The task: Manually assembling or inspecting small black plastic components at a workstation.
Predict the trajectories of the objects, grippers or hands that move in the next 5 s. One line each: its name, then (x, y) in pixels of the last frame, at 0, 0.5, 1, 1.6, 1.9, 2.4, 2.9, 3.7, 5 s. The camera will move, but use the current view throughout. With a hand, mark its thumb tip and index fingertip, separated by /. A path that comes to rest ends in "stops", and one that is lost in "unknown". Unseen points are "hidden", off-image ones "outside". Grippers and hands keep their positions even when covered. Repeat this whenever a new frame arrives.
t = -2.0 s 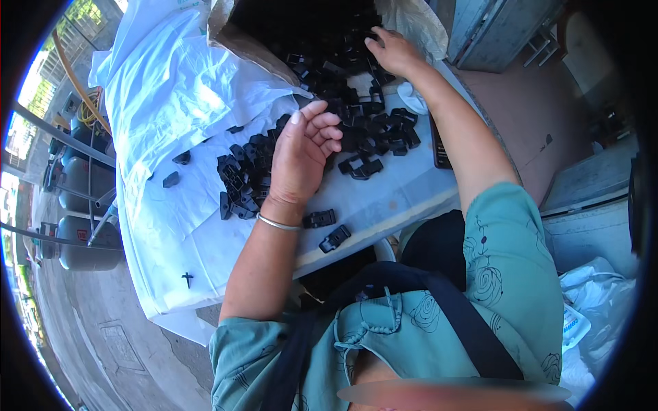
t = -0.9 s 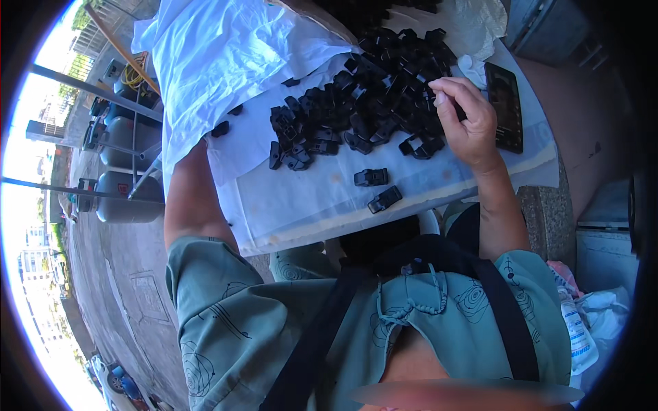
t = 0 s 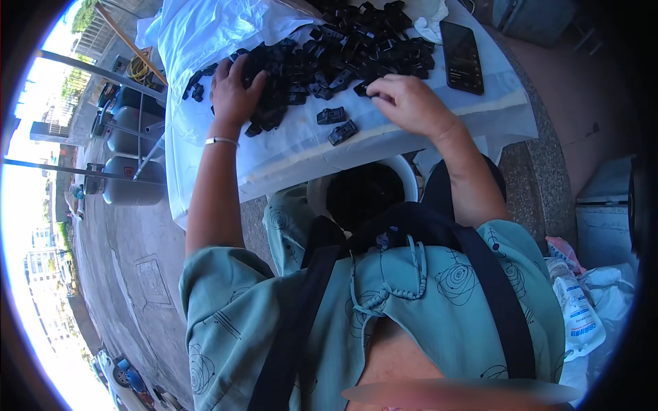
black plastic buckle: (331, 116) (341, 148) hidden hidden hidden hidden hidden hidden hidden
black plastic buckle: (342, 133) (352, 160) hidden hidden hidden hidden hidden hidden hidden
black plastic buckle: hidden hidden hidden hidden hidden (310, 126) (316, 125) (325, 125) (306, 134)
black plastic buckle frame: hidden hidden hidden hidden (388, 83) (366, 124) (358, 110) hidden hidden
black plastic buckle frame: hidden hidden (368, 95) (349, 96) stops
left hand: (260, 73)/(240, 57) (351, 170)/(351, 145) (324, 103)/(327, 84) (323, 95)/(322, 84) (329, 122)/(329, 111) (322, 132)/(331, 110) (330, 135)/(327, 115) (326, 141)/(318, 120) (333, 138)/(327, 121)
right hand: (377, 97)/(370, 90) (373, 102)/(371, 88) (371, 108)/(374, 93) (375, 105)/(372, 86) (401, 89)/(390, 73) (369, 124)/(353, 117) (364, 116)/(356, 97) (350, 130)/(337, 112) (452, 49)/(473, 24)

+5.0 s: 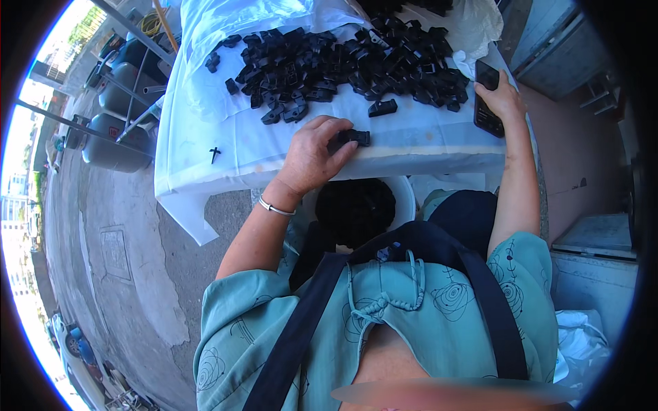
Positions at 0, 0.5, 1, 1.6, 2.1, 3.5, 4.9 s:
black plastic buckle frame: (382, 108) (382, 108) (375, 111) (366, 114) hidden hidden hidden
black plastic buckle: hidden hidden (303, 109) (334, 120) (342, 128) (366, 140) (366, 140)
black plastic buckle: hidden hidden hidden hidden hidden (349, 121) (356, 109)
left hand: (352, 144)/(349, 126) (329, 138)/(326, 116) (308, 117)/(305, 94) (329, 132)/(324, 104) (322, 124)/(322, 100) (343, 132)/(342, 98) (350, 119)/(348, 104)
right hand: (477, 85)/(502, 68) (476, 85)/(502, 69) (382, 107)/(381, 99) (373, 122)/(364, 102) (362, 131)/(345, 122) (365, 128)/(349, 117) (391, 115)/(391, 98)

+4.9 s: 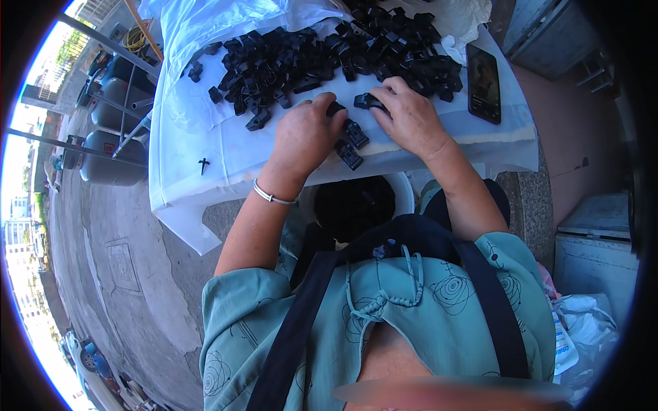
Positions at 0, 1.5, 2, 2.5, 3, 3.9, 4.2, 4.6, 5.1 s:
black plastic buckle: (335, 109) (354, 151) (354, 151) (354, 151) (354, 151) (354, 151) (354, 151) hidden hidden
black plastic buckle: hidden (317, 110) (345, 116) (336, 120) (335, 154) stops
black plastic buckle: hidden (324, 83) (324, 83) (324, 83) (328, 85) (331, 107) (331, 110) stops
black plastic buckle frame: hidden hidden hidden hidden hidden (361, 110) (369, 104) (365, 104) (343, 109)
left hand: (335, 117)/(331, 101) (318, 123)/(315, 103) (341, 125)/(342, 95) (335, 129)/(336, 96) (326, 90)/(332, 71) (320, 98)/(323, 83) (322, 103)/(324, 87) (330, 126)/(331, 107) (333, 124)/(331, 101)
right hand: (377, 109)/(376, 91) (380, 104)/(372, 84) (383, 106)/(369, 89) (366, 126)/(348, 107) (370, 119)/(362, 92) (373, 112)/(365, 93) (375, 112)/(368, 92) (372, 116)/(360, 95) (352, 113)/(338, 97)

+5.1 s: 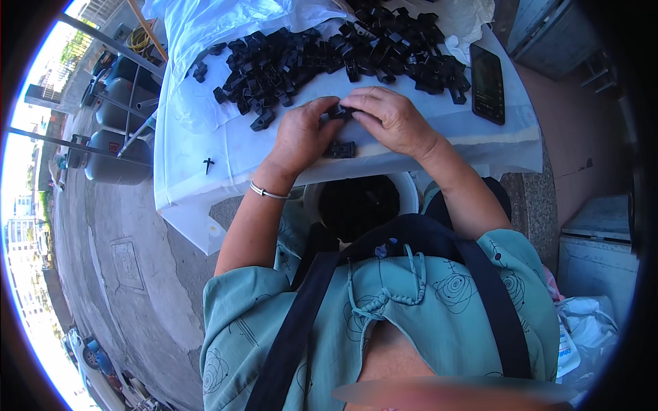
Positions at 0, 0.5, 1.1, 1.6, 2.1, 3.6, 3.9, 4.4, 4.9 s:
black plastic buckle: (336, 113) (341, 112) (340, 117) (345, 134) (345, 134) hidden hidden hidden hidden
black plastic buckle: hidden hidden hidden (318, 109) (331, 119) (350, 130) stops
black plastic buckle frame: hidden hidden hidden (400, 86) (366, 135) hidden hidden hidden hidden
black plastic buckle frame: hidden hidden hidden hidden (400, 92) (380, 96) (409, 95) (380, 101) hidden
black plastic buckle: hidden hidden hidden hidden hidden (296, 108) (296, 110) (328, 118) (331, 120)
left hand: (338, 124)/(337, 101) (338, 124)/(333, 93) (288, 113)/(280, 92) (323, 113)/(317, 98) (328, 128)/(324, 108) (297, 124)/(302, 119) (304, 126)/(293, 112) (333, 124)/(334, 103) (334, 134)/(326, 90)
right hand: (357, 113)/(343, 97) (365, 108)/(353, 87) (356, 126)/(345, 111) (398, 88)/(397, 71) (375, 134)/(364, 114) (383, 102)/(376, 79) (419, 98)/(407, 84) (391, 103)/(374, 82) (352, 123)/(336, 117)

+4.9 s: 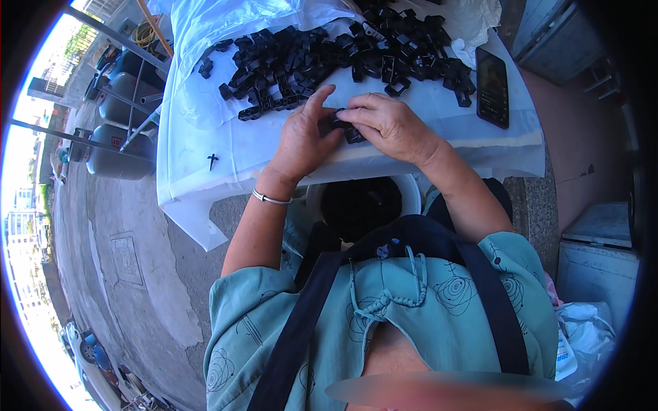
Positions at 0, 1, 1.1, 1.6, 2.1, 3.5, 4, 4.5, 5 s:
black plastic buckle: (337, 119) (360, 127) (360, 127) (360, 127) (360, 127) hidden hidden hidden hidden
black plastic buckle: hidden (349, 106) (351, 109) (353, 115) (348, 116) (343, 155) stops
black plastic buckle frame: hidden (377, 100) (375, 106) (363, 102) hidden hidden hidden hidden hidden
black plastic buckle: hidden hidden hidden hidden hidden (336, 94) (345, 119) (339, 116) (338, 122)
black plastic buckle frame: hidden hidden hidden hidden hidden (353, 121) (349, 99) hidden hidden
left hand: (339, 133)/(332, 89) (340, 109)/(341, 95) (345, 108)/(345, 91) (343, 126)/(343, 93) (325, 127)/(325, 100) (333, 99)/(327, 76) (335, 130)/(331, 95) (333, 130)/(330, 94) (306, 98)/(307, 76)
right hand: (358, 123)/(342, 116) (386, 104)/(380, 88) (382, 108)/(382, 98) (371, 111)/(359, 88) (360, 126)/(350, 107) (354, 122)/(356, 113) (361, 102)/(346, 85) (353, 119)/(337, 107) (355, 129)/(340, 113)

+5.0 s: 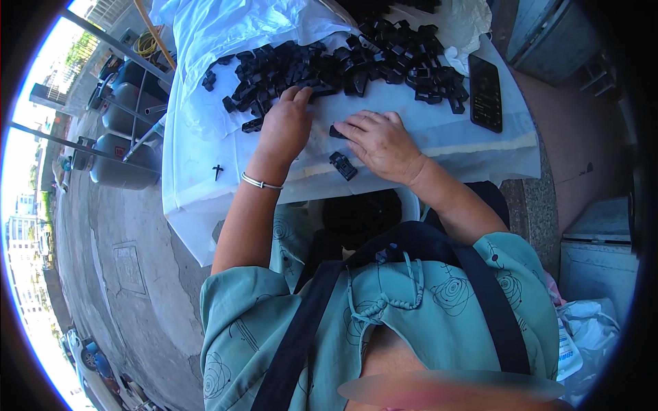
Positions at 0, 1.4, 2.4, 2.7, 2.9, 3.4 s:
black plastic buckle: (338, 130) (354, 145) stops
black plastic buckle: hidden (343, 120) (368, 123) stops
black plastic buckle: hidden hidden (336, 105) (332, 113) (340, 120) (337, 120)
black plastic buckle frame: hidden hidden (391, 96) (375, 108) (376, 102) hidden
left hand: (307, 109)/(308, 87) (337, 133)/(333, 99) (332, 106)/(332, 101) (332, 121)/(331, 106) (337, 130)/(339, 114) (336, 132)/(331, 96)
right hand: (355, 137)/(340, 123) (366, 119)/(351, 100) (386, 107)/(382, 80) (384, 107)/(374, 89) (388, 108)/(382, 90) (354, 121)/(341, 109)

